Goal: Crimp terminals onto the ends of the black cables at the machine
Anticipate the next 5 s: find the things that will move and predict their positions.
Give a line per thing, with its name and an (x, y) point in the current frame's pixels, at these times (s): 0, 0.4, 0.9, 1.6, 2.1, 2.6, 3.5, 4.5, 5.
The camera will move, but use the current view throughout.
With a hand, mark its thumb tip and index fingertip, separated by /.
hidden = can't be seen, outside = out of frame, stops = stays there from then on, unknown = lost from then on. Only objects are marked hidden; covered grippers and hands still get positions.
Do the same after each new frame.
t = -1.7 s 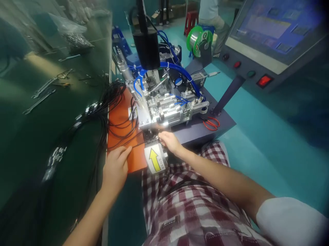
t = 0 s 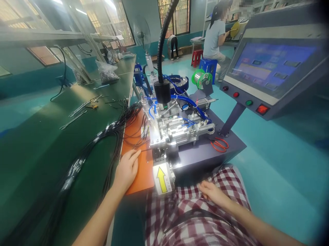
black cable: hidden hidden (110, 186) (129, 158) (135, 171) (135, 160) (134, 163) (137, 158) (135, 157)
left hand: (135, 158)/(141, 151) (133, 160)/(140, 152) (113, 194)/(106, 204) (150, 175)/(155, 168) (160, 178)/(161, 179) (164, 159)/(163, 163) (163, 165)/(163, 168) (164, 164)/(164, 165) (160, 157)/(159, 164)
right hand: (193, 185)/(204, 193) (189, 188)/(200, 196) (196, 180)/(208, 188) (160, 174)/(160, 174) (166, 168)/(167, 171) (166, 158)/(166, 157) (168, 159)/(169, 162) (165, 161)/(171, 163) (161, 158)/(164, 160)

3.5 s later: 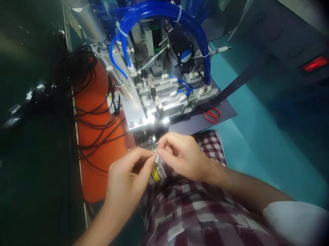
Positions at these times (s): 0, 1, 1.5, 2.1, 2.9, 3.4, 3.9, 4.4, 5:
black cable: (100, 169) (104, 161) (100, 158) (99, 160) (98, 160) (100, 162) stops
left hand: (155, 158)/(155, 161) (157, 158)/(156, 157) (149, 148)/(147, 156) (148, 149)/(144, 153) (151, 151)/(147, 157) (153, 152)/(150, 158) (153, 152)/(151, 159) (154, 155)/(151, 160) (154, 155)/(151, 162)
right hand: (161, 149)/(163, 154) (158, 155)/(167, 157) (150, 151)/(155, 151) (150, 156)/(154, 160) (153, 153)/(154, 154) (146, 156)/(154, 154) (151, 153)/(155, 155) (155, 153)/(158, 156) (149, 154)/(155, 155)

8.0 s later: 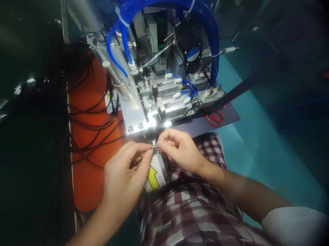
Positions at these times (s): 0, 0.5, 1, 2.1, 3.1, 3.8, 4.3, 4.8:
black cable: (98, 165) (99, 167) (103, 165) stops
left hand: (152, 152)/(152, 152) (147, 150)/(152, 146) stops

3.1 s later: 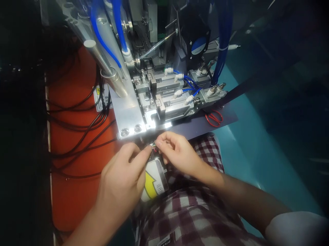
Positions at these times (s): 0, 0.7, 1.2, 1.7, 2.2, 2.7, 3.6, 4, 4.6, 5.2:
black cable: (91, 176) (92, 175) (92, 175) (92, 175) (92, 175) (92, 175) (92, 176) (86, 177) (83, 178) (71, 184)
left hand: (143, 156)/(151, 149) (144, 157)/(150, 149) (144, 156)/(150, 149) (143, 157)/(151, 148) (143, 157)/(151, 148) (144, 157)/(150, 149) (143, 157)/(151, 148) (140, 158)/(148, 149) (137, 158)/(147, 149) (128, 162)/(139, 154)

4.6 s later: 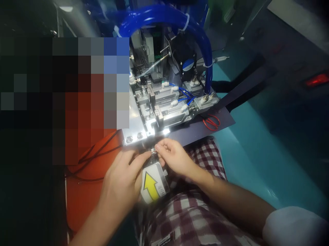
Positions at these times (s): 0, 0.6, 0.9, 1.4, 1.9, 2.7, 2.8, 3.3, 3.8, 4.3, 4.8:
black cable: (95, 180) (85, 185) (119, 169) (122, 166) (120, 168) (118, 146) (117, 146) (116, 151) hidden hidden hidden
black cable: hidden hidden hidden hidden hidden hidden hidden hidden (49, 186) (104, 188) (95, 180)
left hand: (140, 162)/(148, 154) (132, 166)/(142, 158) (105, 179)/(114, 174) (104, 186)/(119, 169) (104, 185)/(118, 169) (102, 163)/(113, 150) (103, 163)/(112, 150) (101, 164)/(106, 150) (43, 227)/(74, 209) (132, 209)/(146, 191) outside
right hand: (153, 145)/(158, 152) (152, 147)/(159, 152) (152, 147)/(159, 153) (168, 150)/(169, 156) (186, 172)/(190, 172) (186, 178)/(190, 179) (188, 180)/(192, 180) (181, 189)/(189, 189) (188, 196)/(197, 194) (181, 208)/(167, 219) (158, 229)/(157, 228)

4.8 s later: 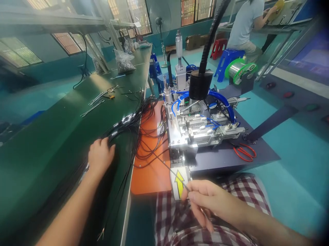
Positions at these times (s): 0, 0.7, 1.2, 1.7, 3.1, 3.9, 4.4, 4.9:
black cable: (157, 157) (150, 159) (153, 162) (158, 162) (155, 162) (157, 164) (156, 161) (156, 164)
bundle of black cables: (109, 138) (129, 125) stops
left hand: (119, 143)/(118, 138) (170, 172)/(175, 163) (179, 176)/(178, 176) (187, 168)/(188, 166) (189, 163)/(188, 170) (190, 168)/(187, 174) (188, 164)/(185, 174) (189, 171)/(188, 173)
right hand: (184, 196)/(183, 203) (191, 196)/(187, 203) (194, 168)/(198, 170) (198, 157)/(199, 163) (192, 164)/(193, 167) (193, 160)/(192, 164) (192, 163)/(189, 164) (197, 170)/(190, 168)

